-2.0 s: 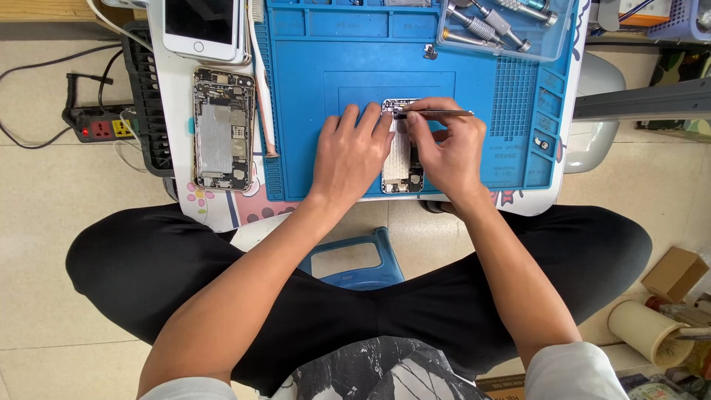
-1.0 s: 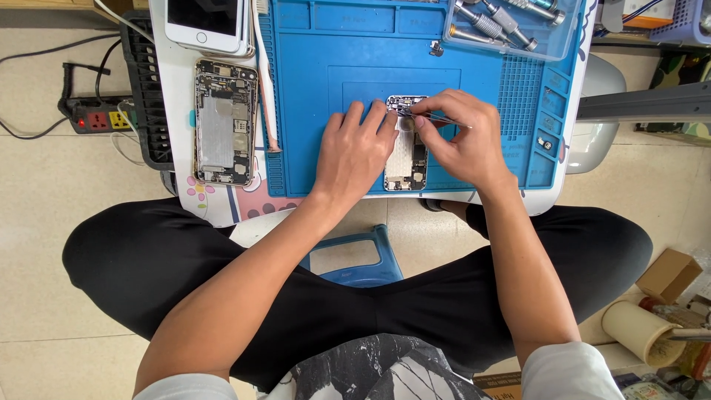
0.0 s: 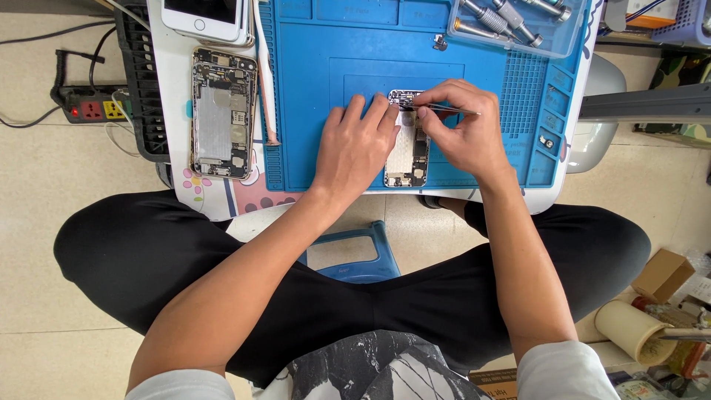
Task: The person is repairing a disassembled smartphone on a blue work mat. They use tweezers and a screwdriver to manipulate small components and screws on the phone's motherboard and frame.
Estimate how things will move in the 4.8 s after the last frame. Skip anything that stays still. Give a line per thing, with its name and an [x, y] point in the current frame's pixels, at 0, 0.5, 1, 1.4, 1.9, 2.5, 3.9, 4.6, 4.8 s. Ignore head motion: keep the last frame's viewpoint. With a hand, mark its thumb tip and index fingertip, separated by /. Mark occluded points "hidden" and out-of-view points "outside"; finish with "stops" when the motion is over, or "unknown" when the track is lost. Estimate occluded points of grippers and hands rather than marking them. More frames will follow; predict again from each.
curved metal tweezers: [440, 108] [442, 108] [442, 108] [442, 108] [485, 110] [467, 120] [467, 125] hidden hidden
silver precision screwdriver: [511, 16] [511, 16] [511, 16] [511, 16] [511, 16] [511, 16] [484, 80] [431, 83] [433, 81]
right hand: [419, 104]/[412, 103] [418, 104]/[413, 103] [418, 104]/[413, 104] [419, 104]/[414, 103] [481, 93]/[476, 94] [491, 107]/[461, 106] [462, 92]/[473, 77] [414, 90]/[413, 87] [415, 88]/[416, 85]

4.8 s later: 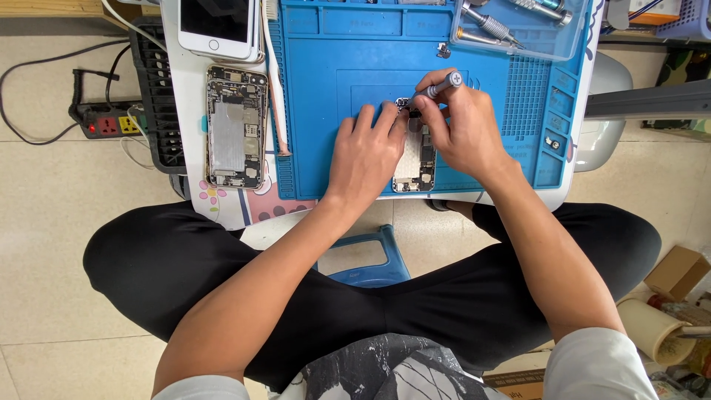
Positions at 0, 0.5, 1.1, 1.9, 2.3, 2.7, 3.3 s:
silver precision screwdriver: [438, 88] [432, 92] [408, 103] hidden hidden hidden [428, 98]
left hand: [395, 123]/[396, 121] [392, 124]/[394, 128] [401, 123]/[399, 113] [402, 135]/[401, 111] stops
right hand: [421, 96]/[421, 93] [416, 101]/[418, 94] [423, 92]/[410, 83] [411, 88]/[407, 83] [406, 86]/[408, 79] [410, 86]/[407, 77] [438, 80]/[431, 67]

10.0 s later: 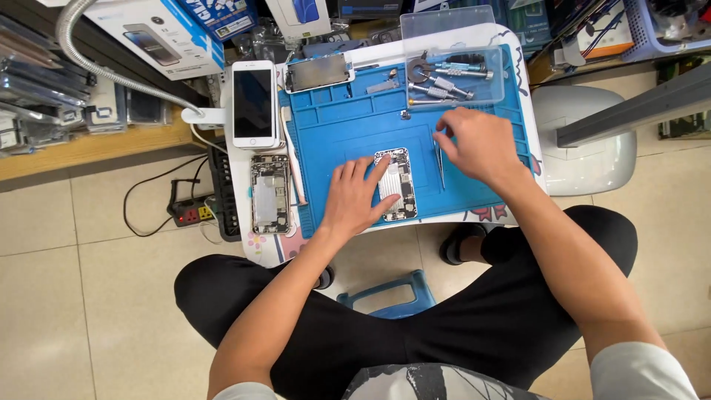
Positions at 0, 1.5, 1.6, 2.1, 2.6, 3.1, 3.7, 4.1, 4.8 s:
small phone camera module: [404, 116] [404, 129] [406, 132] [413, 147] [395, 152] stops
left hand: [396, 195]/[387, 158] [391, 180]/[385, 151] stops
right hand: [439, 134]/[443, 131] [408, 128]/[409, 127] [416, 132]/[414, 120] [419, 149]/[412, 145] [402, 149]/[398, 147] [398, 150]/[398, 147] [402, 145]/[401, 143] stops

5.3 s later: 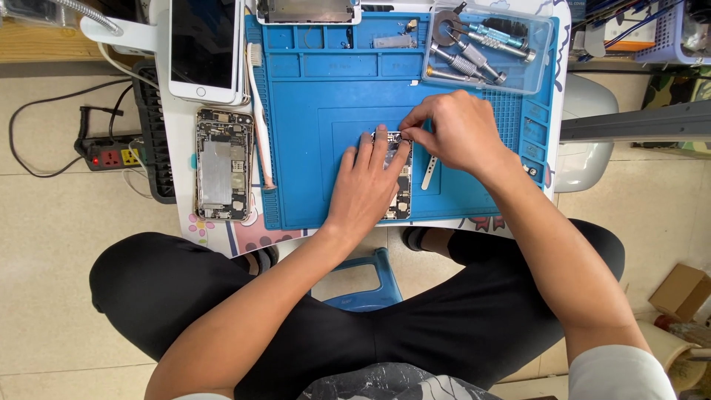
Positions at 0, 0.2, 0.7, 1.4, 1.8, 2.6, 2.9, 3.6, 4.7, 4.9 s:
curved metal tweezers: [431, 167] [431, 167] [431, 167] [431, 167] [431, 167] [431, 167] [431, 167] [431, 167] [438, 154] [440, 158]
tiny silver metal bracket: [414, 82] [414, 82] [413, 84] hidden hidden [420, 130] [405, 135] stops
right hand: [410, 131]/[408, 130] [408, 133]/[406, 132] [417, 87]/[415, 87] [421, 93]/[428, 94] [426, 139]/[434, 142] [425, 132]/[425, 133] [414, 137]/[413, 138] [408, 154]/[405, 141] [460, 144]/[444, 134] [459, 143]/[447, 141]

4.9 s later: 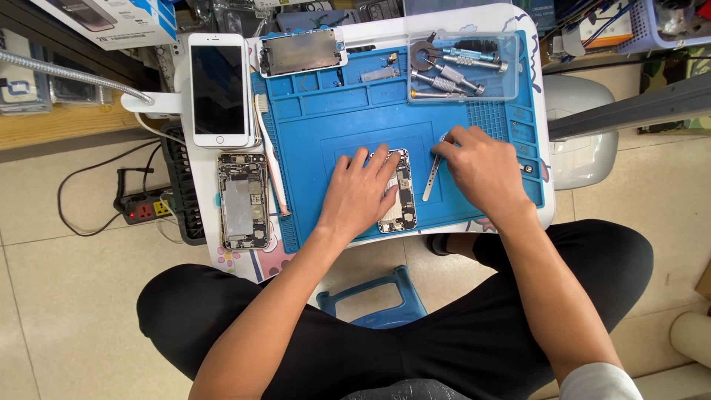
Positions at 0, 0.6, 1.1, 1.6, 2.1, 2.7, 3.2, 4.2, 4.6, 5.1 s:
curved metal tweezers: [434, 168] [488, 119] [451, 119] [441, 115] [442, 118] [446, 151] [456, 149] [452, 173] [451, 171] [447, 167]
left hand: [394, 187]/[396, 157] [394, 188]/[397, 158] [393, 188]/[395, 157] [394, 187]/[392, 159] [387, 176]/[387, 156] [387, 158]/[396, 157] [388, 161]/[393, 161] [395, 166]/[398, 163] stops
right hand: [449, 152]/[438, 151] [452, 116]/[456, 115] [426, 114]/[425, 111] [423, 110]/[426, 108] [422, 113]/[425, 112] [412, 159]/[416, 157] [420, 158]/[427, 155] [417, 171]/[417, 171] [418, 171]/[419, 170] [417, 166]/[416, 165]

